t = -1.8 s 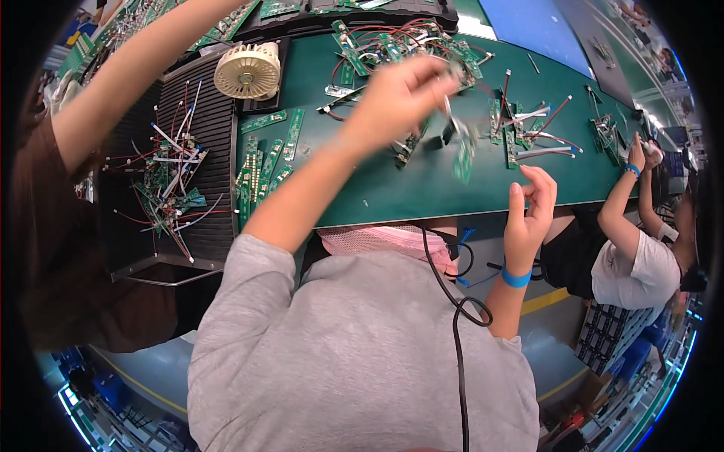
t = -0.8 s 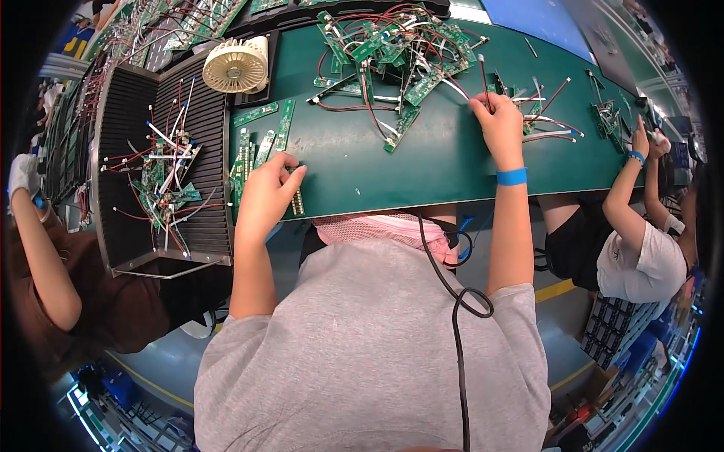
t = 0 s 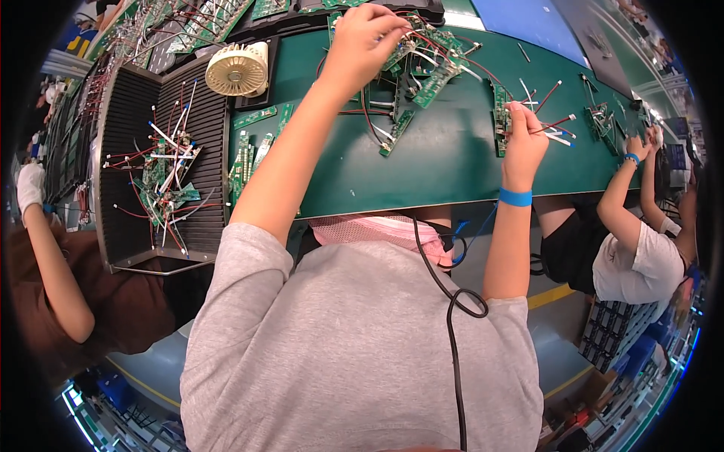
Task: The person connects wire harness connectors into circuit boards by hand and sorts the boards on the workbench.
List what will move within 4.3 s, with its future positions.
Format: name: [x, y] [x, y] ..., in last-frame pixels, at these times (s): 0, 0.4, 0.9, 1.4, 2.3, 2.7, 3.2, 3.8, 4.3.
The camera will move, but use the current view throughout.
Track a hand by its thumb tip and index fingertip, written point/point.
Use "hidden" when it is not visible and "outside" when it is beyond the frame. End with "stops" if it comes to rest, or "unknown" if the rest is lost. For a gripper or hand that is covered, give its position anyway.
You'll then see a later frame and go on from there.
green circuit board with red wire and ribbon cable: [501, 111] [502, 112] [467, 162] [469, 158] [451, 168] [441, 158] [433, 150] [437, 151] [403, 201]
narrow green circuit board: hidden hidden [289, 173] [288, 177] [354, 196] [361, 180] [380, 169] [379, 170] [335, 180]
left hand: [403, 31]/[406, 25] [388, 9]/outside [304, 169]/[283, 155] [290, 184]/[279, 165] [364, 189]/[374, 162] [366, 187]/[370, 150] [377, 178]/[383, 144] [383, 177]/[387, 145] [345, 154]/[343, 134]
right hand: [516, 104]/[509, 102] [539, 117]/[532, 115] [513, 125]/[508, 126] [499, 120]/[503, 115] [547, 88]/[537, 74] [401, 173]/[401, 168] [395, 176]/[398, 173] [394, 167]/[398, 164] [435, 193]/[464, 172]

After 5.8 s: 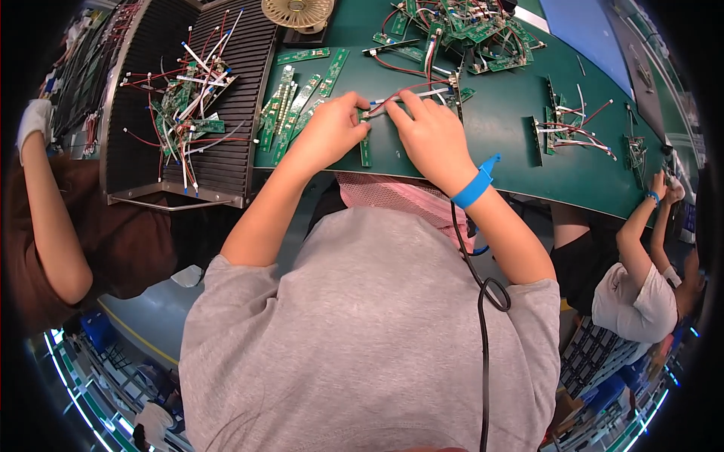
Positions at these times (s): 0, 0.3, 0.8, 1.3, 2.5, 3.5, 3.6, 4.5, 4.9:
green circuit board with red wire and ribbon cable: [457, 99] [455, 101] [452, 94] [484, 120] [479, 130] [478, 130] [479, 129] [499, 91] [499, 91]
narrow green circuit board: [365, 141] [363, 146] [376, 151] [398, 140] [444, 150] [443, 151] [444, 150] hidden hidden
left hand: [366, 128]/[365, 109] [369, 128]/[368, 112] [372, 133]/[364, 116] [395, 123]/[392, 118] [429, 148]/[429, 137] [429, 147]/[431, 138] [433, 149]/[432, 138] [399, 26]/outside [301, 111]/[286, 94]
right hand: [406, 127]/[399, 108] [411, 113]/[401, 96] [417, 128]/[422, 124] [451, 138]/[451, 141] [467, 155]/[466, 162] [463, 157]/[465, 162] [463, 157]/[465, 162] [557, 137]/[564, 125] [536, 118]/[544, 126]

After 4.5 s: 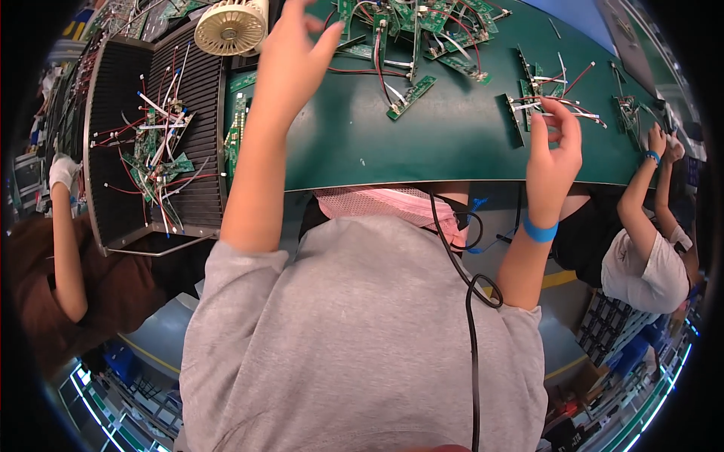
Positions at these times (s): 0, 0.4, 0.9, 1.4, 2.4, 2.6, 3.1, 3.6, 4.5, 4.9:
green circuit board with red wire and ribbon cable: [512, 120] [513, 112] [513, 132] [470, 141] [488, 143] [496, 152] [496, 167] [498, 166] [439, 206] [448, 207]
narrow green circuit board: hidden hidden [244, 116] [287, 130] [391, 135] [397, 139] [412, 136] [410, 135] [406, 133] hidden
narrow green circuit board: hidden hidden hidden [296, 131] [243, 134] stops
left hand: [338, 28]/[313, 2] [264, 133]/[247, 119] [275, 129]/[261, 124] [274, 106]/[275, 103] [400, 139]/[402, 103] [407, 145]/[408, 117] [406, 148]/[417, 112] [401, 150]/[416, 119] [402, 143]/[409, 113] [403, 149]/[423, 118]
right hand: [536, 116]/[543, 101] [513, 95]/[524, 102] [543, 110]/[559, 88] [502, 105]/[485, 84] [419, 141]/[420, 142] [419, 143]/[422, 145] [419, 143]/[425, 148] [420, 144]/[429, 152] [425, 146]/[427, 146] [429, 144]/[431, 158]

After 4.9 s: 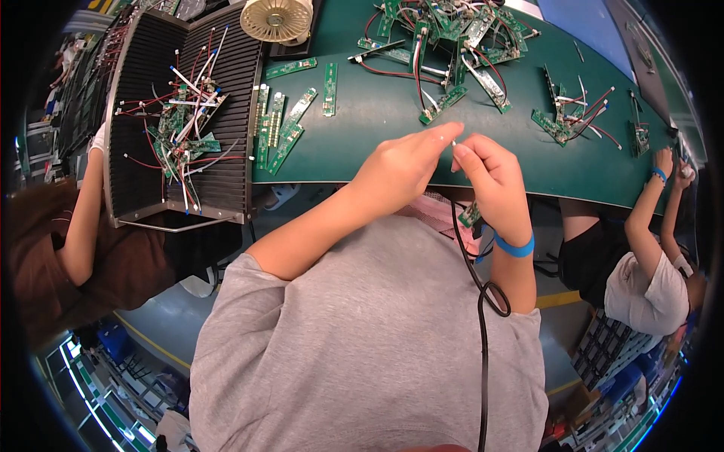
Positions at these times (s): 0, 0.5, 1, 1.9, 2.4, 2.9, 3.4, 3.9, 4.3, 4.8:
green circuit board with red wire and ribbon cable: [469, 214] [469, 213] [477, 219] [467, 205] [458, 194] [446, 199] [441, 190] [447, 194] [461, 189] [470, 183]
narrow green circuit board: hidden hidden hidden hidden [421, 137] [410, 126] [412, 137] [398, 145] [428, 142] [426, 153]
left hand: [433, 154]/[456, 127] [438, 155]/[458, 130] [449, 168]/[467, 137] [443, 172]/[435, 156] [430, 152]/[428, 121] [416, 140]/[411, 110] [419, 139]/[415, 113] [399, 141]/[399, 119] [422, 135]/[412, 123] [419, 152]/[415, 137]
right hand: [458, 152]/[459, 165] [455, 154]/[454, 172] [471, 151]/[470, 168] [484, 171]/[469, 169] [475, 159]/[465, 118] [466, 174]/[428, 154] [464, 143]/[441, 134] [445, 147]/[440, 144] [459, 153]/[454, 160] [448, 159]/[448, 162]

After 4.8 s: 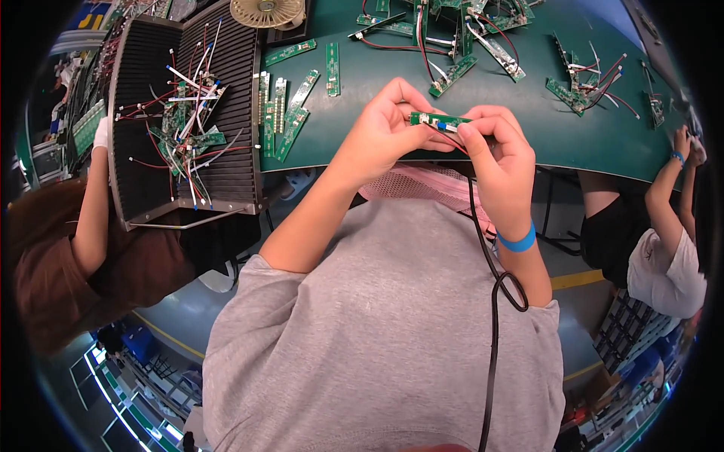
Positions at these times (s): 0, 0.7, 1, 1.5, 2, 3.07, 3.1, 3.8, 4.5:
green circuit board with red wire and ribbon cable: [489, 151] [491, 156] [490, 154] [487, 80] hidden hidden hidden hidden hidden
narrow green circuit board: [439, 122] [440, 126] [439, 124] outside hidden hidden hidden hidden hidden
green circuit board with red wire and ribbon cable: [566, 96] [566, 96] [566, 96] [566, 96] [566, 96] [474, 127] [474, 128] [462, 131] [487, 131]
narrow green circuit board: [333, 68] [333, 68] [333, 68] [333, 68] [333, 68] [347, 51] [347, 53] [384, 80] [442, 110]
left hand: [432, 122]/[426, 107] [423, 129]/[426, 110] [434, 129]/[427, 110] outside [332, 98]/[314, 82] [330, 70]/[324, 68] [330, 71]/[325, 70] [397, 92]/[380, 73] [440, 124]/[436, 114]
right hand: [463, 127]/[463, 131] [463, 133]/[467, 132] [462, 131]/[466, 130] [544, 108]/[559, 89] [604, 76]/[609, 82] [525, 101]/[498, 98] [524, 101]/[495, 97] [476, 105]/[471, 100] [461, 116]/[467, 117]

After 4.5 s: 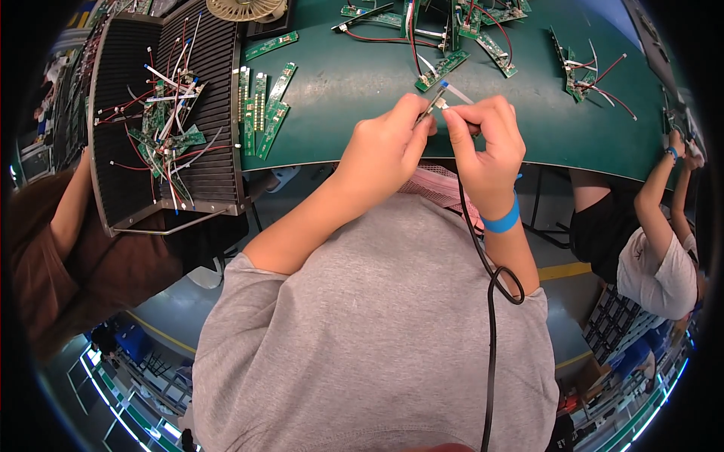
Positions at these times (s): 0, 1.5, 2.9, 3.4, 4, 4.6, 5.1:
green circuit board with red wire and ribbon cable: [476, 129] [483, 94] [475, 82] [476, 83] [473, 83] [500, 50] [500, 50]
narrow green circuit board: [429, 108] [407, 126] [449, 119] [449, 121] [445, 122] [413, 14] [413, 14]
green circuit board with red wire and ribbon cable: [572, 84] [572, 84] [572, 84] [572, 84] [572, 84] [570, 84] [584, 101]
left hand: [427, 121]/[422, 111] [420, 100]/[409, 75] [435, 112]/[430, 96] [437, 118]/[432, 99] [451, 122]/[436, 101] [339, 17]/outside [283, 109]/[263, 95]
right hand: [449, 114]/[455, 115] [446, 119]/[434, 93] [472, 128]/[466, 137] [472, 132]/[471, 139] [463, 134]/[460, 138] [605, 103]/[601, 101] [641, 103]/[632, 90]

